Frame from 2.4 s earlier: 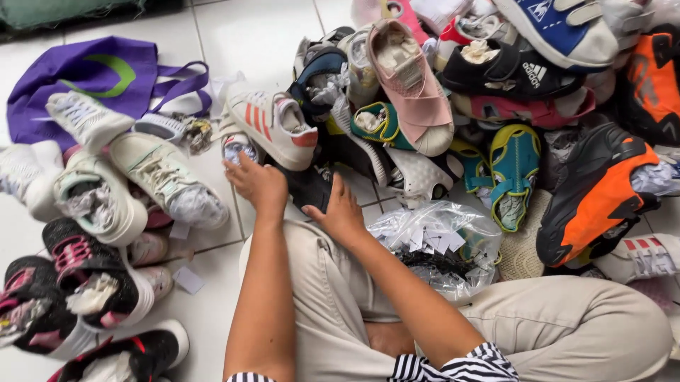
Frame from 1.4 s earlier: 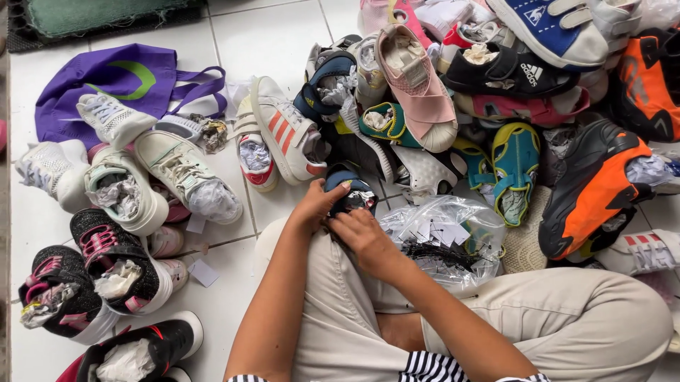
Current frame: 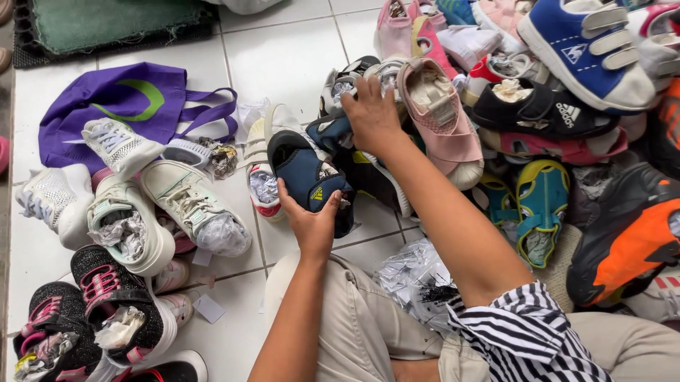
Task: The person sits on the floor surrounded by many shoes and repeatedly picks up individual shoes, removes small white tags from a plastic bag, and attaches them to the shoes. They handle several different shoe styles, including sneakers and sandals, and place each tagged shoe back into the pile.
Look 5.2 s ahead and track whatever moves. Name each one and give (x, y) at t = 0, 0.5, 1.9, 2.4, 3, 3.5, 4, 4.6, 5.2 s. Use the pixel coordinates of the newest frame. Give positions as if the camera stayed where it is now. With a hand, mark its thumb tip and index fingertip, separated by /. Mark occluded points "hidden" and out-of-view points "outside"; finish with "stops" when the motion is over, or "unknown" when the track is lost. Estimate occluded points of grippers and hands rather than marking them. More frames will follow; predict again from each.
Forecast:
navy sandal with yellow logo: (308, 180) (365, 210) (369, 219) hidden hidden hidden hidden hidden hidden
navy sandal with yellow logo: (335, 129) (421, 186) (396, 240) (396, 235) (373, 223) (357, 211) (359, 216) stops
small white printed tag: hidden hidden hidden hidden (462, 271) (473, 281) (486, 294) (456, 277) (454, 276)
small white printed tag: hidden hidden hidden hidden hidden hidden hidden (498, 288) (524, 282)
left hand: (338, 192)/(276, 178) (379, 221)/(343, 183) (388, 262)/(359, 239) (403, 261)/(360, 230) (362, 255)/(348, 216) (352, 224)/(320, 204) (476, 304)/(486, 290) (456, 290)/(446, 270) (448, 281)/(438, 268)
right hand: (360, 132)/(347, 101) (468, 212)/(483, 203) (411, 311)/(437, 255) (412, 290)/(427, 259) (470, 285)/(473, 267) (472, 287)/(473, 273) (485, 296)/(482, 278) (500, 283)/(490, 266) (532, 277)/(520, 260)

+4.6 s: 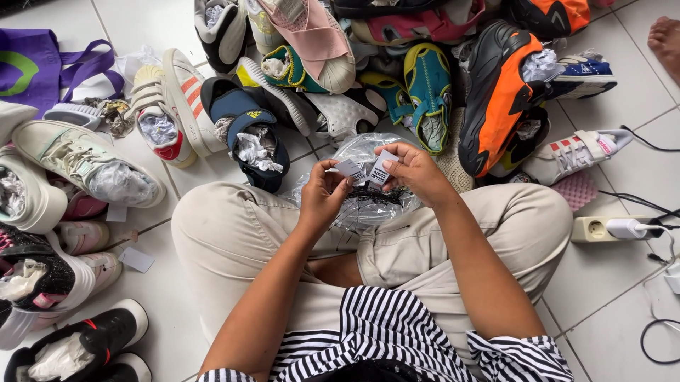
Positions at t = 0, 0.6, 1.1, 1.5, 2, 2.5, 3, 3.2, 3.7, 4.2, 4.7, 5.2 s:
small white printed tag: (347, 168) (343, 166) (341, 166) (345, 166) (355, 179) (360, 192) (347, 186) (346, 196) (361, 193) (342, 169) (261, 161) hidden
small white printed tag: (384, 168) (403, 156) (398, 165) hidden hidden hidden hidden hidden hidden hidden hidden hidden
left hand: (348, 180)/(338, 164) (337, 171)/(328, 163) (330, 168)/(327, 163) (332, 169)/(329, 164) (366, 189)/(355, 181) (353, 197)/(366, 167) (363, 188)/(357, 163) (345, 176)/(353, 168) (326, 165)/(333, 159) (320, 165)/(305, 146) (255, 138)/(249, 139) (243, 139)/(220, 121)
right hand: (382, 161)/(375, 150) (406, 147)/(398, 138) (399, 160)/(392, 148) (360, 174)/(366, 164) (364, 171)/(364, 153) (357, 173)/(347, 169) (353, 180)/(344, 173) (360, 172)/(350, 167) (371, 163)/(359, 164) (354, 151)/(352, 137) (267, 148)/(267, 147) (270, 129)/(284, 139)

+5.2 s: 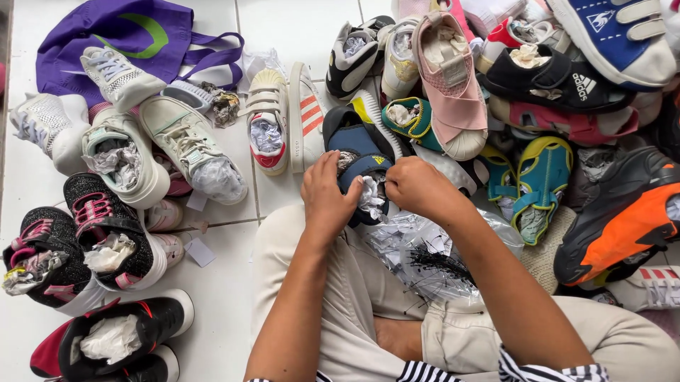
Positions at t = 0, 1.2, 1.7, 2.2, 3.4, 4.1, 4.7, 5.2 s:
left hand: (358, 179)/(339, 153) (362, 162)/(359, 159) (372, 144)/(365, 150) (373, 150)/(372, 147) stops
right hand: (388, 178)/(398, 191) (378, 178)/(385, 180) (405, 161)/(395, 158) (378, 142)/(379, 140) (383, 142)/(380, 139) stops

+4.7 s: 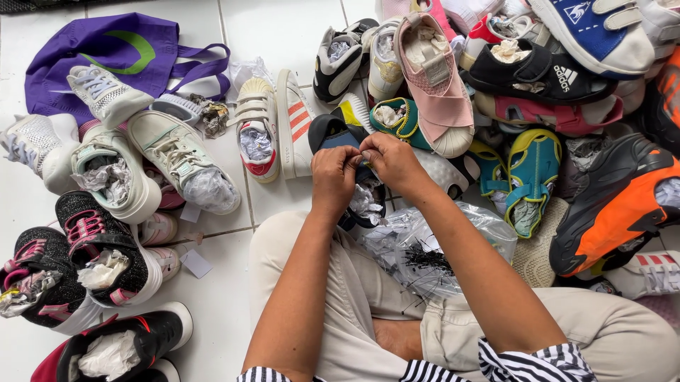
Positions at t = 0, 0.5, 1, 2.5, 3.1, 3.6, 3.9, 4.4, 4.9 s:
navy sandal with yellow logo: (348, 167) (349, 166) (348, 166) (350, 165) (351, 166) (353, 165) (354, 164) (357, 166) (360, 178)
small white printed tag: hidden hidden hidden hidden (382, 162) (391, 150) (394, 148) (376, 153) (390, 154)
left hand: (358, 154)/(357, 158) (359, 154)/(356, 157) (358, 153)/(357, 159) (356, 155)/(356, 161) (351, 152)/(351, 156) (351, 153)/(353, 154) (348, 155)/(350, 153) (347, 157)/(347, 149) (325, 162)/(322, 153)
right hand: (363, 149)/(361, 150) (367, 145)/(365, 147) (364, 147)/(363, 149) (359, 151)/(359, 154) (370, 170)/(379, 161) (392, 144)/(398, 141) (397, 139)/(402, 137) (400, 159)/(401, 158) (373, 188)/(372, 181)

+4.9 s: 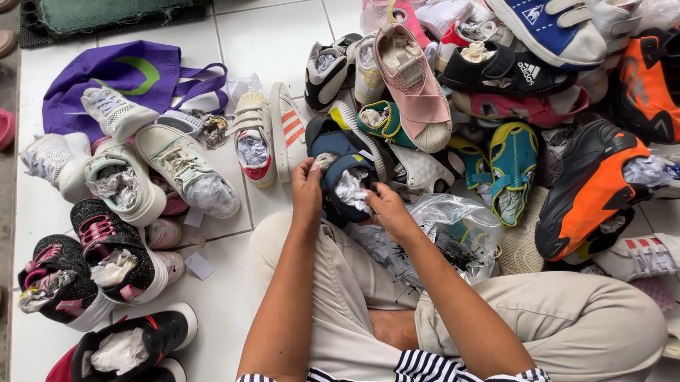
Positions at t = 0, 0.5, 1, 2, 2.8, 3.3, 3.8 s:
navy sandal with yellow logo: (324, 159) (329, 169) (322, 162) (252, 226) (15, 115) (51, 125) (44, 121)
navy sandal with yellow logo: (347, 178) (370, 166) (372, 160) (305, 201) (141, 86) (158, 102) (164, 99)
small white printed tag: (377, 157) (390, 157) (401, 155) hidden hidden hidden hidden
left hand: (315, 167)/(314, 159) (327, 194)/(311, 174) (319, 184)/(296, 161) (266, 227)/(236, 228) outside (24, 121)/(19, 123) (138, 120)/(122, 107)
right hand: (363, 189)/(362, 184) (391, 203)/(393, 185) (387, 203)/(391, 183) (341, 229)/(348, 205) (187, 104)/(191, 88) (197, 109)/(203, 121) (306, 149)/(298, 141)

